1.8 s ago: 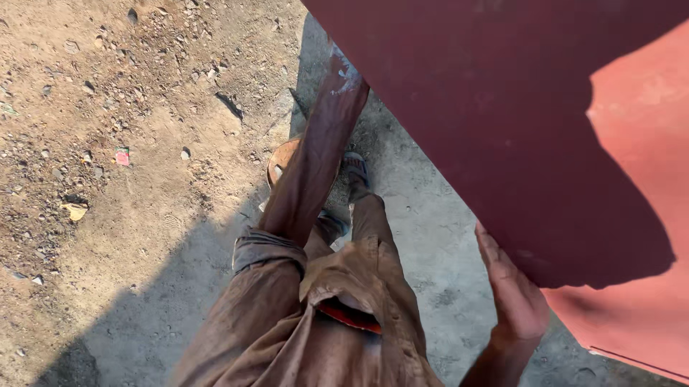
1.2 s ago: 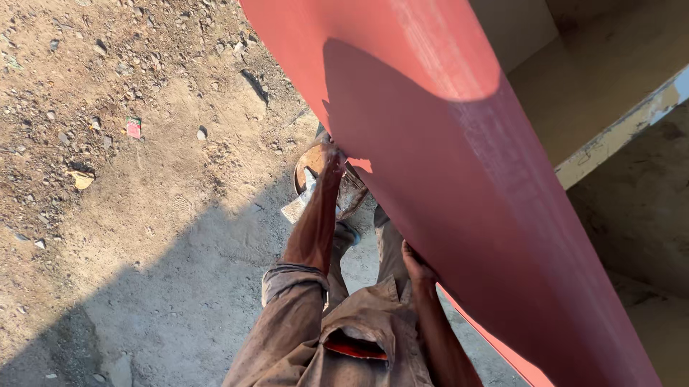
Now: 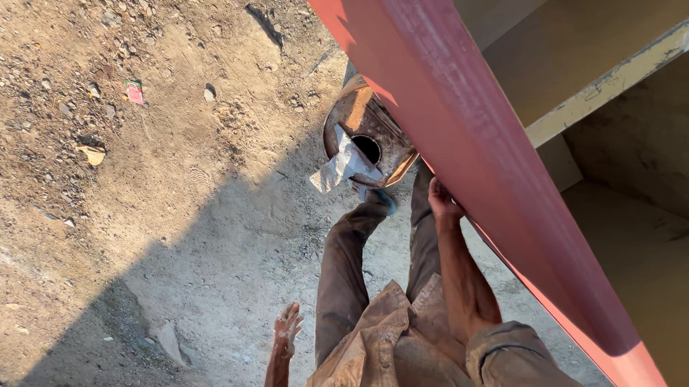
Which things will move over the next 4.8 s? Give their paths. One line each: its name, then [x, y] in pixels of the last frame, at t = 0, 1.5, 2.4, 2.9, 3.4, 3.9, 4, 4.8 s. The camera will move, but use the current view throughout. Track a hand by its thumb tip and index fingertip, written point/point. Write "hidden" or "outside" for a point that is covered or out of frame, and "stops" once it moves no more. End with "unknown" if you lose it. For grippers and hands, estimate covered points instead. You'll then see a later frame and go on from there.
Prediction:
red metal cabinet: [517, 151] outside stops
wide metal putty scraper: [344, 164] [301, 327] [270, 375] [299, 384] [187, 269] [289, 223] [287, 212] outside
left hand: [299, 301]/[295, 296] [238, 256]/[295, 230] outside/[177, 379] [98, 368]/[205, 377] [189, 231]/[232, 224] outside/[135, 7] outside outside
right hand: [464, 183]/[452, 166] [321, 341]/[313, 342] outside outside/[285, 379] [206, 323]/[221, 268] [305, 269]/[273, 227] [304, 258]/[272, 216] outside

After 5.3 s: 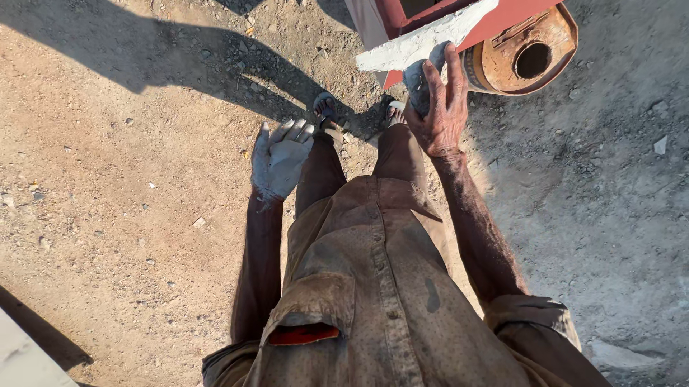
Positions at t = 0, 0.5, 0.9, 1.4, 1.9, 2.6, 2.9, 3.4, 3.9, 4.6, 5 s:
wide metal putty scraper: [426, 49] [457, 51] [451, 81] [448, 40] [443, 41] [446, 44] [453, 55] [456, 77] [445, 41] [474, 88] [451, 41]
left hand: [262, 127]/[291, 123] [282, 123]/[310, 121] [279, 126]/[306, 125] [279, 116]/[307, 113] [267, 119]/[294, 116] [272, 113]/[300, 111] [263, 124]/[289, 120] [268, 122]/[293, 121] [274, 119]/[299, 120] [276, 116]/[300, 115] [278, 115]/[304, 114]
right hand: [416, 101]/[428, 65] [448, 102]/[464, 65] [449, 119]/[458, 82] [456, 101]/[462, 47] [455, 95]/[461, 47] [456, 107]/[463, 57] [458, 113]/[464, 65] [447, 132]/[456, 89] [455, 100]/[457, 45] [468, 141]/[477, 95] [462, 103]/[467, 48]

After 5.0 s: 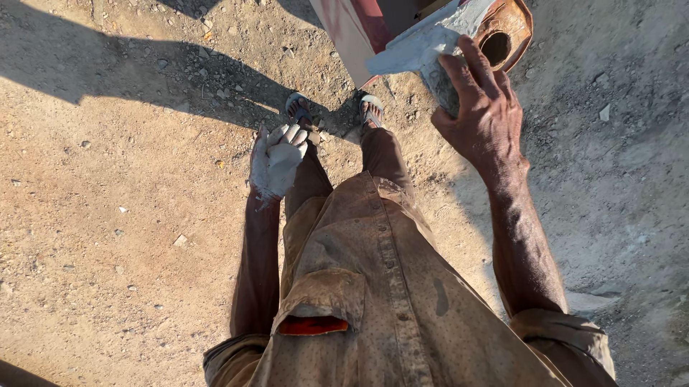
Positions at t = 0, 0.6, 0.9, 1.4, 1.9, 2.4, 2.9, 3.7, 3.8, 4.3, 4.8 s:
wide metal putty scraper: [431, 49] [422, 49] [457, 90] [450, 30] [459, 27] [477, 26] [470, 21] [514, 109] [514, 125] [506, 123] outside
left hand: [259, 128]/[285, 124] [252, 134]/[277, 130] [254, 128]/[278, 128] [260, 151]/[284, 148] [285, 139]/[310, 136] [291, 128]/[316, 125] [288, 129]/[314, 126] [353, 110]/[385, 102] [367, 104]/[411, 96] [404, 90]/[461, 53] [321, 160]/[348, 126]
right hand: [446, 106]/[447, 56] [443, 106]/[442, 61] [457, 135]/[469, 95] [455, 80]/[470, 44] [470, 86]/[483, 40] [497, 90]/[500, 37] [494, 77]/[495, 27] [522, 154]/[508, 111] [525, 172]/[512, 129] [523, 161]/[515, 119] outside

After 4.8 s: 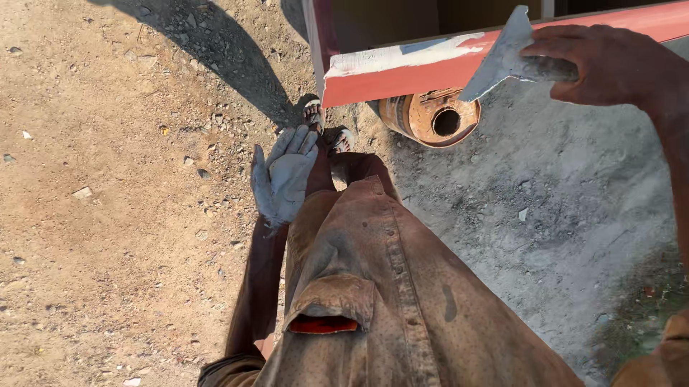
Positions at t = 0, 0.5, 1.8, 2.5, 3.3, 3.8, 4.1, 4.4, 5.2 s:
wide metal putty scraper: [508, 61] [388, 89] [456, 81] [459, 76] [458, 66] [497, 83] [470, 75] [482, 82] [493, 61]
left hand: [254, 147]/[292, 126] [244, 143]/[286, 109] [327, 139]/[341, 136] [336, 134]/[357, 138] [324, 149]/[339, 144] [330, 139]/[350, 140] [319, 149]/[338, 147] [332, 145]/[349, 144] [343, 138]/[363, 134]
right hand: [550, 91]/[527, 46] [447, 122]/[405, 76] [441, 124]/[468, 92] [446, 130]/[470, 86] [449, 114]/[468, 72] [482, 131]/[508, 100] [455, 119]/[480, 87] [467, 132]/[491, 99] [488, 113]/[507, 66]

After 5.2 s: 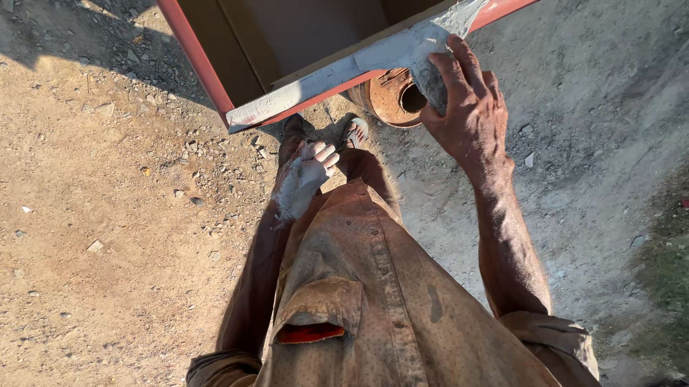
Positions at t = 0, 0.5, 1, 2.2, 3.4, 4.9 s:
wide metal putty scraper: [422, 49] [423, 92] [451, 41] [458, 36] [455, 159] [467, 93]
left hand: [299, 156]/[323, 143] [291, 158]/[314, 148] [298, 161]/[316, 151] [314, 147]/[334, 138] [384, 107]/[437, 91] [319, 149]/[372, 92]
right hand: [433, 105]/[438, 54] [430, 138]/[432, 101] [444, 87]/[468, 53] [470, 90]/[479, 37] [456, 201]/[466, 162] [520, 112]/[460, 112]

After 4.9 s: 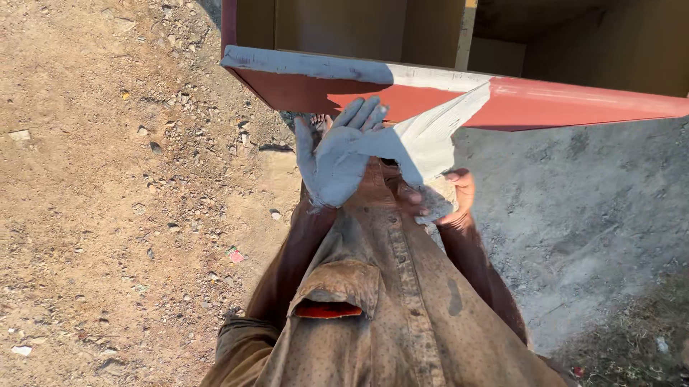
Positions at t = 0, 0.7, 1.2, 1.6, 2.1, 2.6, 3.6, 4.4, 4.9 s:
wide metal putty scraper: [426, 145] [492, 197] [467, 116] [453, 133] [477, 103] [475, 102] [482, 120] [517, 106] [482, 165]
left hand: [288, 122]/[354, 100] [410, 120]/[417, 114] [322, 158]/[342, 158] [321, 151]/[339, 154] [332, 150]/[349, 153] [322, 149]/[341, 152] [322, 151]/[341, 155] [338, 148]/[353, 153] [341, 144]/[357, 150]
right hand: [458, 179]/[415, 158] [502, 230]/[482, 196] [441, 152]/[479, 127] [429, 162]/[459, 134] [463, 147]/[493, 110] [460, 142]/[489, 107] [462, 160]/[490, 132] [508, 150]/[532, 116] [480, 192]/[494, 164]

